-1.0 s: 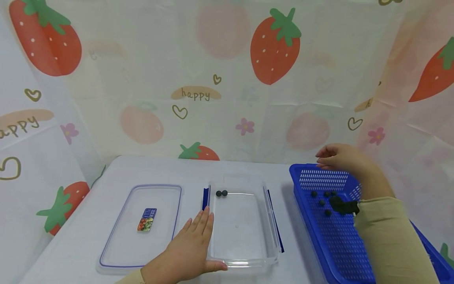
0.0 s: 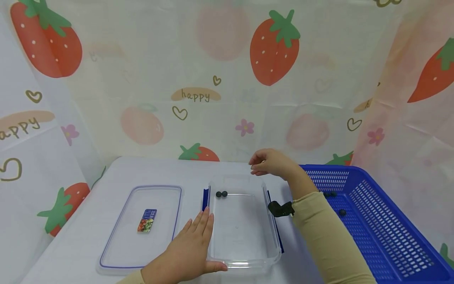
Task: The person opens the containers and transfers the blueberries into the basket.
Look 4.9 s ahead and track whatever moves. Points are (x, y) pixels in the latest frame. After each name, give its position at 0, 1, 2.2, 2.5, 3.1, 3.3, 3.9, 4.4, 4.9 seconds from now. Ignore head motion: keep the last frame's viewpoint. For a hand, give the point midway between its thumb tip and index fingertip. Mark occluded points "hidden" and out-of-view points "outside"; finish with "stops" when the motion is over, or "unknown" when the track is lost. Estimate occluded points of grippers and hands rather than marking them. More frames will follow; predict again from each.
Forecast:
blueberry: (219, 194) (219, 194) (215, 198) (213, 194) (221, 182) (228, 173) (262, 158) (295, 156) (322, 167)
right hand: (246, 166) (220, 189) (214, 197) (213, 192) (219, 180) (224, 172) (256, 159) (286, 156) (312, 167)

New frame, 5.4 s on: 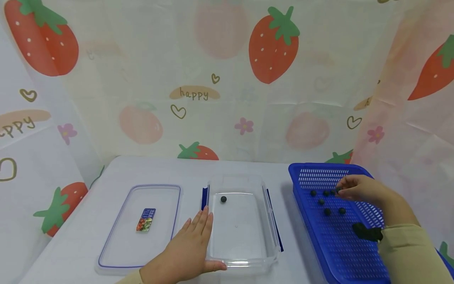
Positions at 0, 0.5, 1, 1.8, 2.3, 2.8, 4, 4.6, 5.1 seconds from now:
blueberry: (338, 190) (343, 209) (320, 231) stops
right hand: (327, 189) (333, 206) (334, 205) (317, 180) (276, 166) (240, 173) (218, 194) (221, 199) (218, 193)

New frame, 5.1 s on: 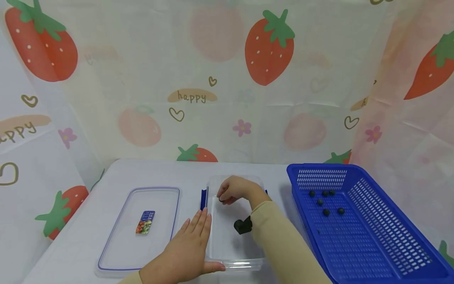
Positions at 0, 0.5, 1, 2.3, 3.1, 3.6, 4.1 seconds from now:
blueberry: (221, 200) (230, 183) (256, 173) (345, 203) (335, 218) (329, 227) (329, 227)
right hand: (217, 195) (224, 180) (249, 170) (332, 199) (334, 214) (334, 212) unknown

